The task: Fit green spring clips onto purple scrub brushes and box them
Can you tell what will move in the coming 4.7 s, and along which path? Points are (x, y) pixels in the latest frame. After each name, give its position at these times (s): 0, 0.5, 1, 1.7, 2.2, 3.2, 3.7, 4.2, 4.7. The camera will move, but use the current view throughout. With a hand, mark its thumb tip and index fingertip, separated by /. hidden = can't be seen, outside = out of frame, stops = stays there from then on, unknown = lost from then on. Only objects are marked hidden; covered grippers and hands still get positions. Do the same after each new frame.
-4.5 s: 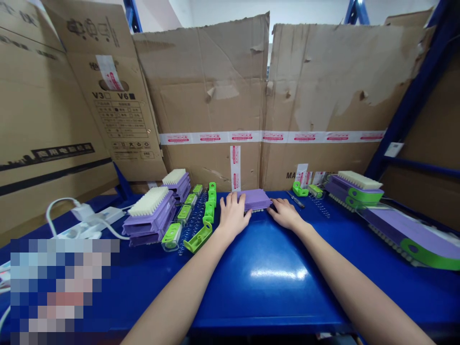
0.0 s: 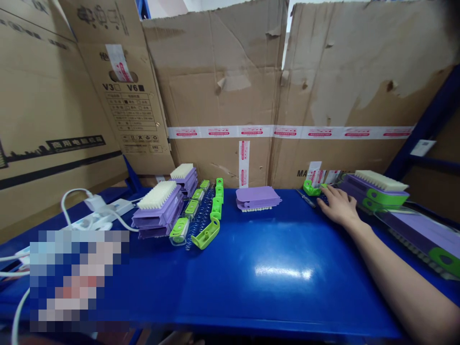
green U-shaped clip: (312, 190) (312, 190) (318, 189) (253, 180) (235, 186) (241, 207) hidden hidden hidden
right hand: (318, 197)/(319, 189) (320, 200)/(312, 191) (319, 193)/(313, 191) (267, 192)/(262, 175) (268, 208)/(269, 188) (272, 216)/(268, 186) (274, 215)/(265, 191) (278, 209)/(265, 189) (271, 212)/(268, 186)

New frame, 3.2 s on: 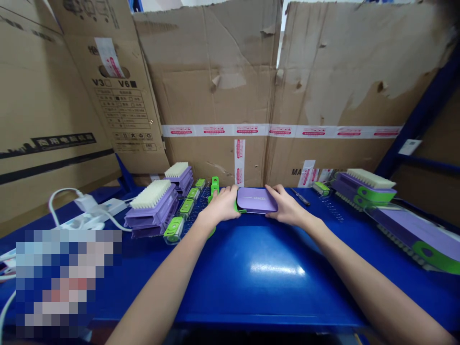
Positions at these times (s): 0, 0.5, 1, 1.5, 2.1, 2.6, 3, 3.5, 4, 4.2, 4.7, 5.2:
left hand: (239, 215)/(240, 191) (237, 211)/(239, 190) (237, 209)/(246, 193) (243, 214)/(245, 188) (247, 208)/(242, 187) (251, 205)/(239, 177) (249, 214)/(243, 181) (243, 209)/(242, 189) (242, 212)/(244, 194) (245, 213)/(250, 192) (249, 212)/(257, 189) (255, 219)/(256, 196)

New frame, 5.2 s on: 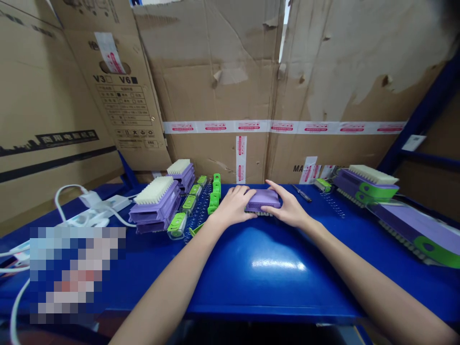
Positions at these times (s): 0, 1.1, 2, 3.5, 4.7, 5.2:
purple scrub brush: (262, 201) (265, 191) (263, 191) (262, 192) (262, 191) (258, 189)
small green slotted cap: (323, 183) (323, 183) (323, 183) (326, 187) (327, 180) (279, 185)
metal coil spring: (334, 205) hidden (293, 191) (300, 206) (300, 206) hidden
small clear plastic case: (324, 188) (324, 188) (324, 188) (324, 191) hidden (332, 195)
left hand: (257, 215)/(258, 192) (257, 212)/(275, 200) (259, 213)/(265, 202) (260, 215)/(264, 202) (260, 215)/(265, 201) (257, 210)/(258, 198)
right hand: (263, 207)/(266, 181) (312, 188)/(318, 185) (296, 195)/(293, 185) (323, 190)/(329, 188) (326, 183)/(323, 179) (282, 185)/(276, 182)

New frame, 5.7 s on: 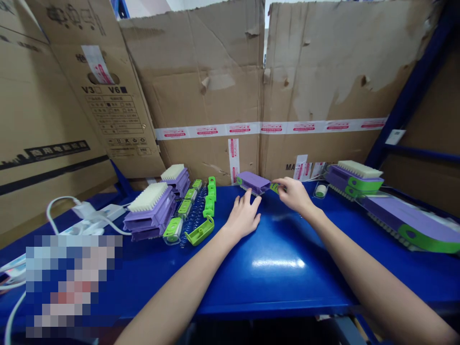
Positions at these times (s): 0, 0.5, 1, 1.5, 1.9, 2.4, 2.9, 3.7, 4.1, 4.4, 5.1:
small green slotted cap: (275, 188) (258, 204) (254, 207) stops
metal coil spring: hidden hidden hidden (288, 211) (277, 203) (277, 186) stops
left hand: (258, 214)/(260, 197) (255, 208)/(253, 201) (255, 211)/(247, 207) (258, 208)/(256, 196) (259, 201)/(255, 206) (260, 206)/(257, 200) (259, 204)/(261, 196) (260, 200)/(261, 201) (256, 195)/(256, 200) (250, 196)/(252, 204) (253, 199)/(255, 205)
right hand: (279, 188)/(270, 184) (258, 200)/(254, 191) (282, 200)/(283, 193) (266, 206)/(260, 204) (268, 199)/(258, 189) (259, 194)/(260, 199) (261, 191)/(262, 197) (259, 190)/(260, 194) (259, 191)/(255, 189) (251, 196)/(251, 194) (253, 197)/(262, 200)

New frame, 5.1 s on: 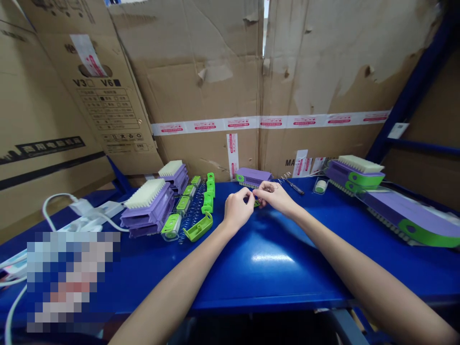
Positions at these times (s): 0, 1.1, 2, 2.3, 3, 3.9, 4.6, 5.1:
small green slotted cap: (257, 203) (257, 203) (251, 204) (249, 203) (248, 193) (245, 193) (247, 193) (250, 201)
metal coil spring: (275, 184) (276, 186) (283, 187) (275, 192) (272, 196) (269, 193) (261, 197) (265, 198)
left hand: (252, 194)/(254, 201) (259, 194)/(257, 197) (252, 206)/(247, 201) (251, 206)/(248, 203) (256, 203)/(256, 188) (251, 200)/(250, 191) (249, 198)/(250, 187) (253, 201)/(252, 189)
right hand: (251, 192)/(261, 195) (255, 197)/(257, 196) (257, 196)/(261, 191) (254, 203)/(256, 199) (254, 199)/(252, 194) (252, 199)/(249, 195) (252, 200)/(247, 194) (254, 202)/(250, 199)

